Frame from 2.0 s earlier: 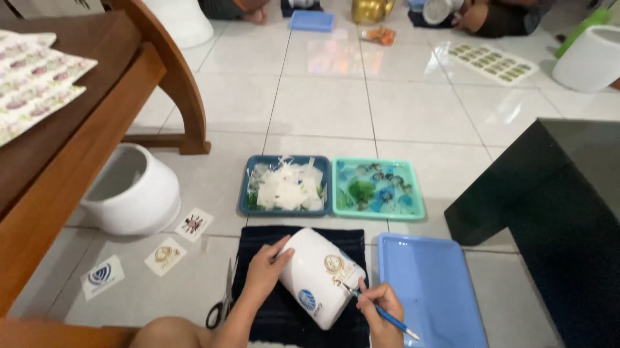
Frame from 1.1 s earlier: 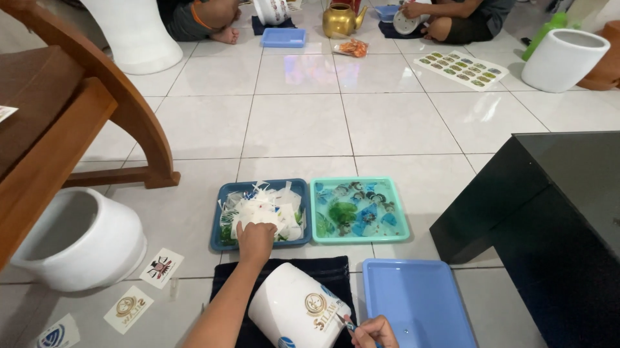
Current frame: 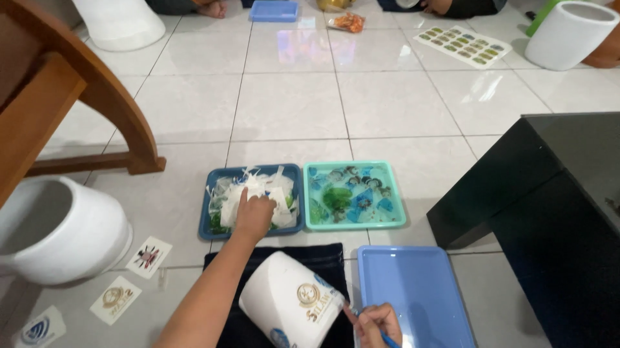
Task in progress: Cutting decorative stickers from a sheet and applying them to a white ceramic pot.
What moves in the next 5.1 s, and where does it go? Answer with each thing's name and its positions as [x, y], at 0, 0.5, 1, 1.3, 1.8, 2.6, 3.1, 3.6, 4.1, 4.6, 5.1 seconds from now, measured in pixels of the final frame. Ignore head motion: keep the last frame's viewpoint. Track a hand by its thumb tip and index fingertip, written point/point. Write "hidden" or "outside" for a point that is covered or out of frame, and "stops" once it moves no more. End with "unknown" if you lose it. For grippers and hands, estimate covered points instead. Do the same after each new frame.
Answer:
white ceramic pot with gold and blue logos: [291, 302] [291, 302] [291, 302] [291, 302] [292, 307] [280, 320] stops
blue craft knife: [378, 331] [395, 340] outside outside [371, 347] outside outside outside outside outside outside
left hand: [267, 211]/[271, 216] [251, 244]/[259, 244] [195, 287]/[236, 285] [192, 305]/[234, 282] [244, 281]/[253, 286] outside/[220, 293] outside/[220, 291] outside/[217, 289] [262, 339]/[234, 284] stops
right hand: [362, 314]/[367, 322] [393, 311]/[371, 303] [378, 323]/[365, 324] [372, 326]/[362, 325] [348, 336]/[357, 312] outside/[317, 319] outside/[317, 320] outside/[318, 320] outside outside outside

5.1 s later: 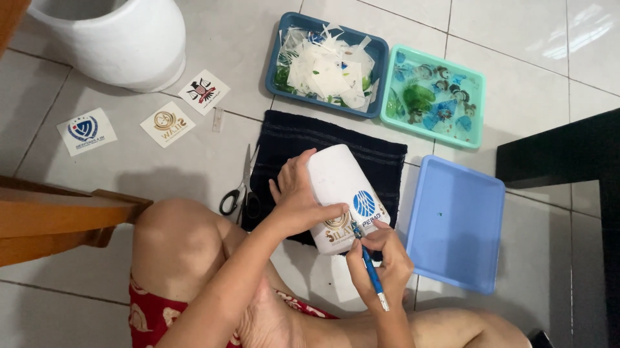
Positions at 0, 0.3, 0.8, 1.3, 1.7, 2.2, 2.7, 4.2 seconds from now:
blue craft knife: [370, 266] [369, 272] [382, 271] [397, 250] [393, 253] [377, 269] [399, 257] [424, 216]
left hand: [347, 210]/[316, 154] [346, 209]/[314, 154] [350, 209]/[312, 149] [354, 217]/[312, 145] [354, 216]/[313, 145] [352, 215]/[313, 146] [354, 216]/[315, 148] [348, 185]/[321, 139]
right hand: [359, 242]/[367, 248] [360, 248]/[367, 256] [369, 246]/[373, 252] [380, 237]/[383, 235] [374, 238]/[379, 240] [365, 245]/[370, 254] [375, 244]/[380, 245] [399, 210]/[404, 209]

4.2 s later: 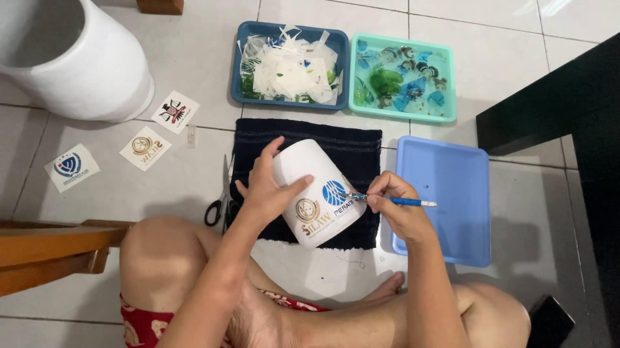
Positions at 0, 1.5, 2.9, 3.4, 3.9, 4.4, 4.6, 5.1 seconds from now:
blue craft knife: [392, 200] [419, 215] [419, 203] [426, 198] [427, 194] [430, 195] [430, 195] [427, 205]
left hand: [311, 181]/[280, 140] [258, 162]/[258, 152] [260, 143]/[262, 147] [300, 79]/[299, 88] [299, 92]/[317, 84] [302, 99]/[314, 104] [312, 93]/[319, 93] [278, 167]/[259, 152]
right hand: [367, 198]/[373, 196] [406, 200]/[406, 209] [405, 190]/[406, 198] [413, 185]/[413, 191] [414, 181]/[415, 186] [417, 183]/[419, 189] [418, 183]/[419, 187] [413, 190]/[409, 184]

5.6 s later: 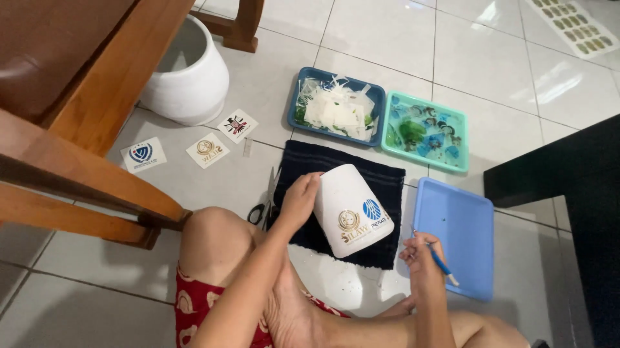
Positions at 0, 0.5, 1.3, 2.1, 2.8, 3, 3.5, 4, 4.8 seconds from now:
white ceramic pot with gold and blue logos: [353, 210] [346, 206] [344, 202] [344, 202] [345, 201] [342, 201] stops
blue craft knife: [436, 258] [408, 254] [418, 243] [414, 250] [420, 257] [408, 251] [388, 251] [388, 244] [383, 245]
left hand: [317, 175]/[323, 174] [315, 185]/[326, 191] [288, 185]/[285, 201] [283, 178]/[288, 172] [353, 212]/[360, 198] [369, 217]/[377, 208] [374, 221]/[378, 205] [369, 214]/[382, 204] [369, 215]/[380, 202]
right hand: [419, 239]/[416, 237] [389, 242]/[396, 232] [407, 227]/[400, 217] [402, 232]/[398, 225] [419, 233]/[407, 225] [414, 241]/[410, 234] [383, 239]/[390, 236] [383, 233]/[387, 232] [382, 230]/[382, 237]

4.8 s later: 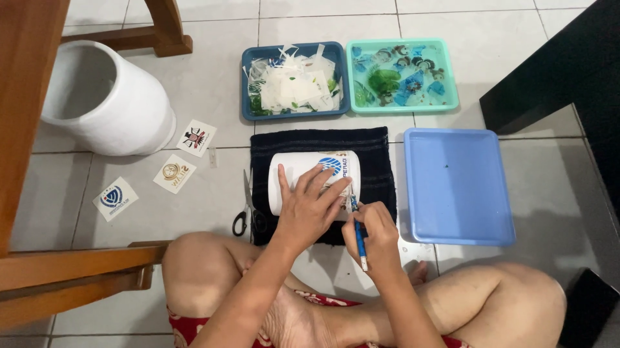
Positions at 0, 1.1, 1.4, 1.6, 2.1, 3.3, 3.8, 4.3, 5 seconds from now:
blue craft knife: [358, 230] [354, 232] [355, 240] [368, 234] [380, 226] [382, 224] [382, 224] [386, 219] [388, 216]
left hand: [341, 198]/[348, 181] [341, 179]/[345, 162] [341, 173]/[343, 158] [345, 177]/[347, 156] [351, 197]/[356, 187] [349, 197]/[349, 191] [350, 197]/[350, 179] [350, 182]/[349, 180] [296, 194]/[293, 190]
right hand: [354, 213]/[355, 222] [350, 216]/[351, 222] [349, 224]/[352, 230] [362, 220]/[364, 220] [374, 211]/[379, 209] [376, 208]/[380, 208] [377, 209]/[381, 208] [379, 204]/[384, 204] [381, 201]/[382, 201]

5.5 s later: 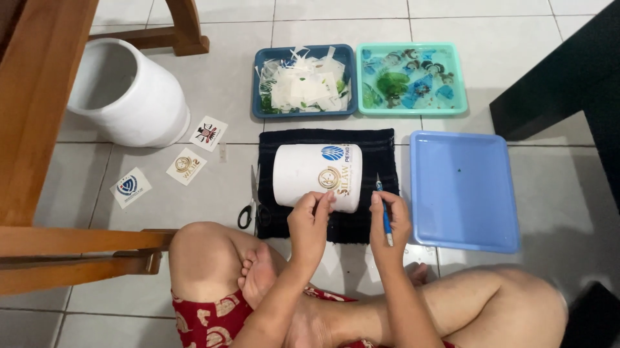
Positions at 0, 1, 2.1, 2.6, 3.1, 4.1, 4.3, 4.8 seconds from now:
blue craft knife: [385, 212] [396, 201] hidden [387, 192] [390, 195] [399, 203] stops
left hand: [328, 194]/[333, 202] [331, 75]/[331, 75] [323, 76]/[328, 68] [316, 91]/[327, 95] [320, 102]/[327, 103] [348, 55]/[350, 52] [356, 52]/[354, 52] [340, 59]/[340, 51]
right hand: [379, 196]/[374, 196] [389, 191]/[386, 189] unknown

